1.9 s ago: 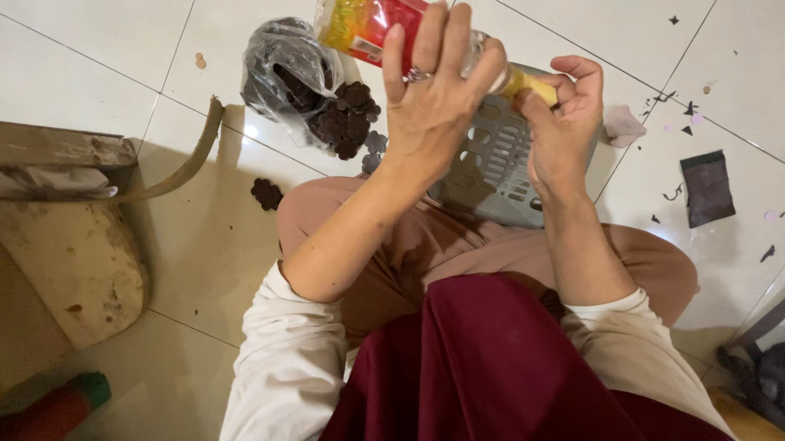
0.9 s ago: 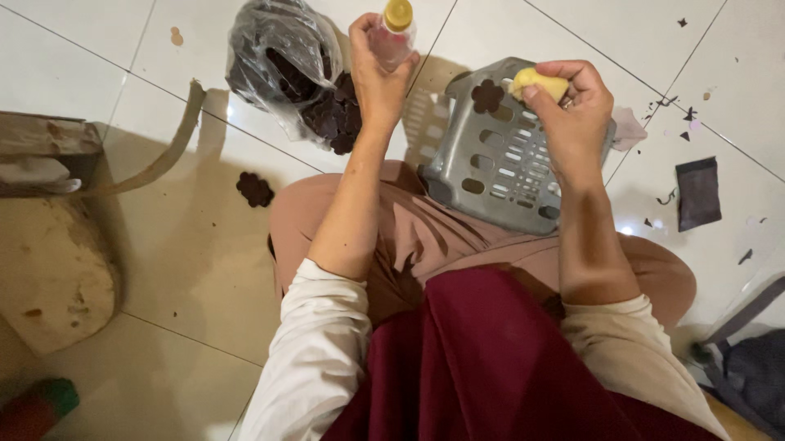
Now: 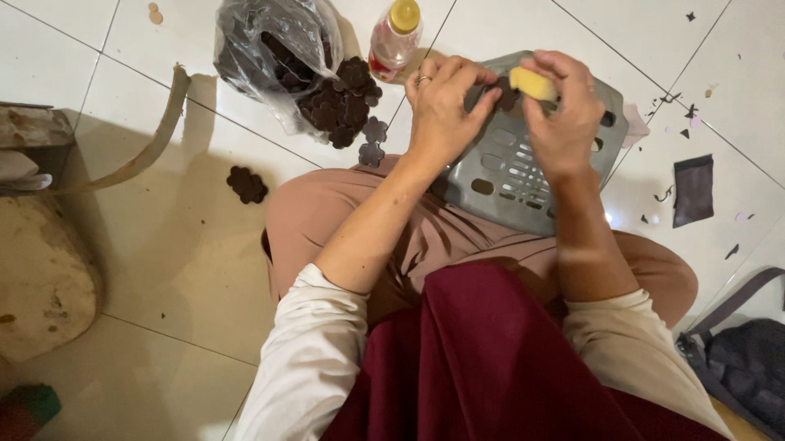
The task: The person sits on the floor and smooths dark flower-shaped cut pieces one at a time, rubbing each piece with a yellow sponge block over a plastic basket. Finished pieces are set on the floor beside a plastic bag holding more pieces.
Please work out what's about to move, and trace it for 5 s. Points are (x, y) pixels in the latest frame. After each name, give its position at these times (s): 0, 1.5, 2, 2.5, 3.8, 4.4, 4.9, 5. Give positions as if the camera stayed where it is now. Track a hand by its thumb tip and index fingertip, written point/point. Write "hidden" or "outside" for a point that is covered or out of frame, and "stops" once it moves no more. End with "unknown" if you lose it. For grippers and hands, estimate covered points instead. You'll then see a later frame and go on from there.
yellow sponge block: (534, 83) (526, 93) (546, 89) (523, 97) (535, 93) (527, 108) (558, 87) (561, 84)
left hand: (497, 94)/(490, 81) (492, 91)/(478, 93) (492, 92)/(477, 96) (491, 92)/(478, 90) (491, 90)/(482, 86) (491, 90)/(480, 89) (490, 92)/(494, 66) (493, 90)/(493, 74)
right hand: (531, 83)/(544, 55) (524, 91)/(528, 79) (535, 93)/(539, 80) (520, 101)/(522, 90) (532, 94)/(529, 76) (519, 103)/(518, 92) (544, 93)/(551, 76) (549, 87)/(557, 71)

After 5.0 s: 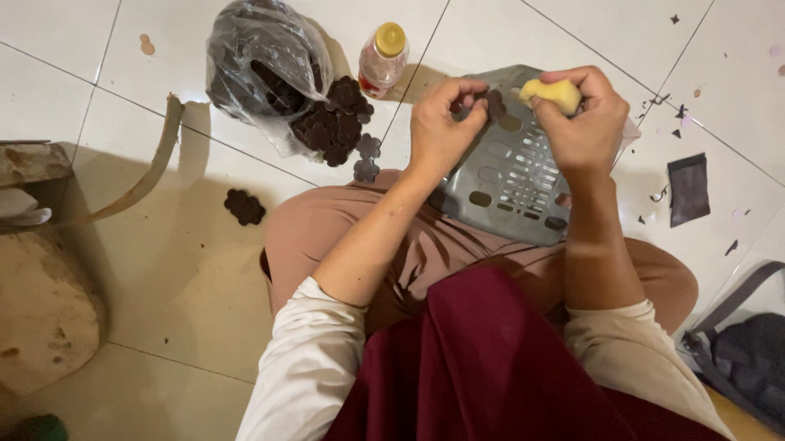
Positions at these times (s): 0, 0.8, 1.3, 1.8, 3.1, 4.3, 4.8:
yellow sponge block: (551, 93) (519, 121) (536, 110) (571, 97) (532, 107) (507, 111) (566, 78)
left hand: (483, 102)/(482, 86) (489, 104)/(473, 108) (488, 104)/(469, 109) (489, 101)/(476, 94) (486, 118)/(478, 107) (485, 117)/(475, 85) (486, 122)/(494, 95)
right hand: (539, 96)/(546, 81) (514, 121)/(515, 106) (521, 117)/(524, 102) (556, 100)/(564, 90) (523, 106)/(521, 94) (501, 104)/(498, 96) (555, 81)/(564, 63)

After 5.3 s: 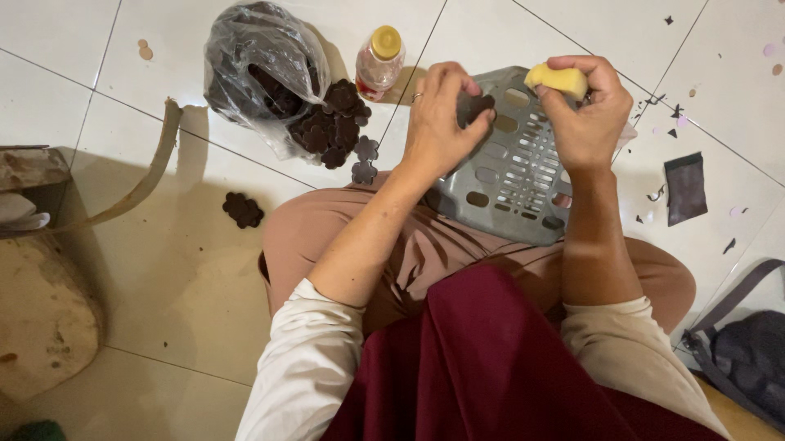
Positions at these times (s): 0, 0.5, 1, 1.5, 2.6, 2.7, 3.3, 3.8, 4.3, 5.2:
yellow sponge block: (557, 81) (506, 118) (507, 117) (510, 117) (529, 101) (513, 113) (509, 122) (527, 106) (534, 109) (507, 136)
left hand: (487, 116)/(472, 90) (478, 104)/(471, 99) (477, 102)/(473, 97) (479, 101)/(474, 98) (476, 102)/(471, 96) stops
right hand: (543, 84)/(554, 66) (493, 113)/(491, 103) (490, 109)/(489, 103) (495, 113)/(492, 106) (526, 102)/(523, 88) (507, 108)/(505, 99) (501, 114)/(497, 106) (519, 107)/(520, 94) (521, 113)/(521, 102) (495, 138)/(493, 127)

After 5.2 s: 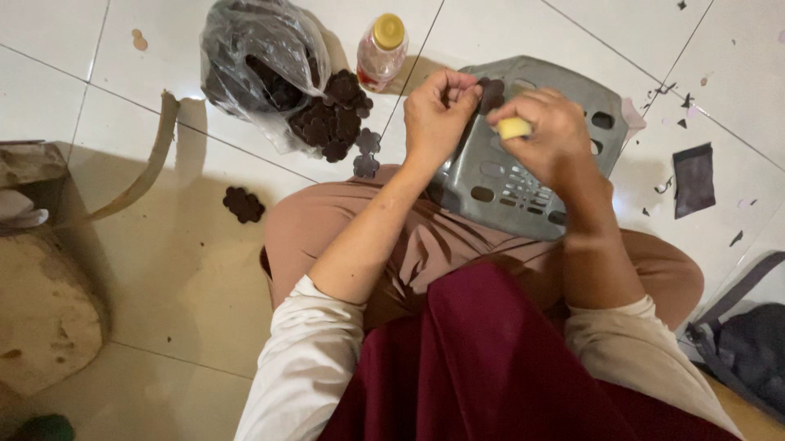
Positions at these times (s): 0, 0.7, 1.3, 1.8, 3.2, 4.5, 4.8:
yellow sponge block: (513, 127) (582, 60) (616, 39) (606, 44) (601, 48) (511, 96) (507, 104)
dark flower-shaped piece: (491, 94) (263, 161) (240, 203) stops
dark flower-shaped piece: hidden hidden hidden hidden (336, 78) (479, 108) (482, 108)
left hand: (476, 90)/(471, 83) (250, 150)/(252, 142) (234, 153)/(230, 144) (339, 110)/(333, 86) (331, 102)/(326, 97) (485, 115)/(466, 66) (485, 122)/(465, 71)
right hand: (500, 129)/(498, 118) (572, 70)/(585, 46) (605, 40)/(630, 11) (592, 39)/(622, 12) (586, 43)/(614, 18) (501, 102)/(510, 83) (500, 105)/(499, 93)

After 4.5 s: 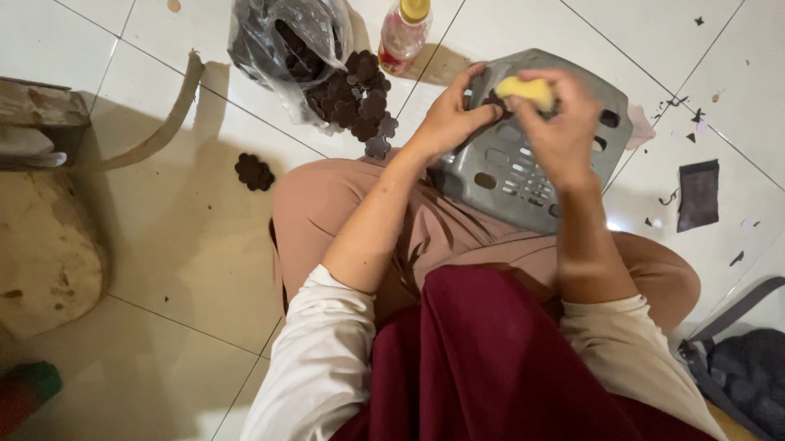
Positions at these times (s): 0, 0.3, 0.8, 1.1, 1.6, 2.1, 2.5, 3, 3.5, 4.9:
yellow sponge block: (526, 92) (522, 100) (525, 98) (533, 92) (524, 99) (520, 109) (561, 82) (543, 105) (544, 105) (535, 109)
left hand: (499, 111)/(485, 63) (499, 118)/(484, 69) (500, 122)/(483, 74) (500, 123)/(483, 73) (501, 118)/(483, 69) (501, 116)/(483, 69) (498, 112)/(469, 46) (499, 114)/(498, 83) (500, 112)/(494, 84) (501, 108)/(483, 92)
right hand: (516, 97)/(526, 78) (514, 101)/(515, 88) (511, 101)/(517, 89) (519, 93)/(523, 82) (524, 106)/(514, 90) (514, 107)/(511, 94) (551, 86)/(556, 74) (533, 108)/(531, 91) (529, 105)/(528, 93) (523, 112)/(520, 99)

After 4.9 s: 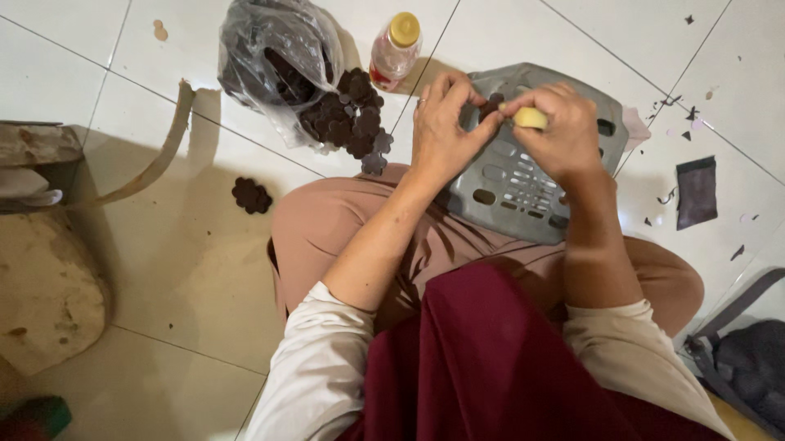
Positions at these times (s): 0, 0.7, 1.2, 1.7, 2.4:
yellow sponge block: (530, 118) (528, 107) (549, 99) (531, 105) (527, 119)
left hand: (496, 118)/(477, 103) (493, 120)/(493, 96) (494, 119)/(491, 97) (496, 117)/(478, 104) (494, 115)/(476, 101)
right hand: (519, 120)/(515, 108) (517, 107)/(523, 91) (535, 104)/(533, 95) (522, 111)/(524, 95) (514, 123)/(516, 115)

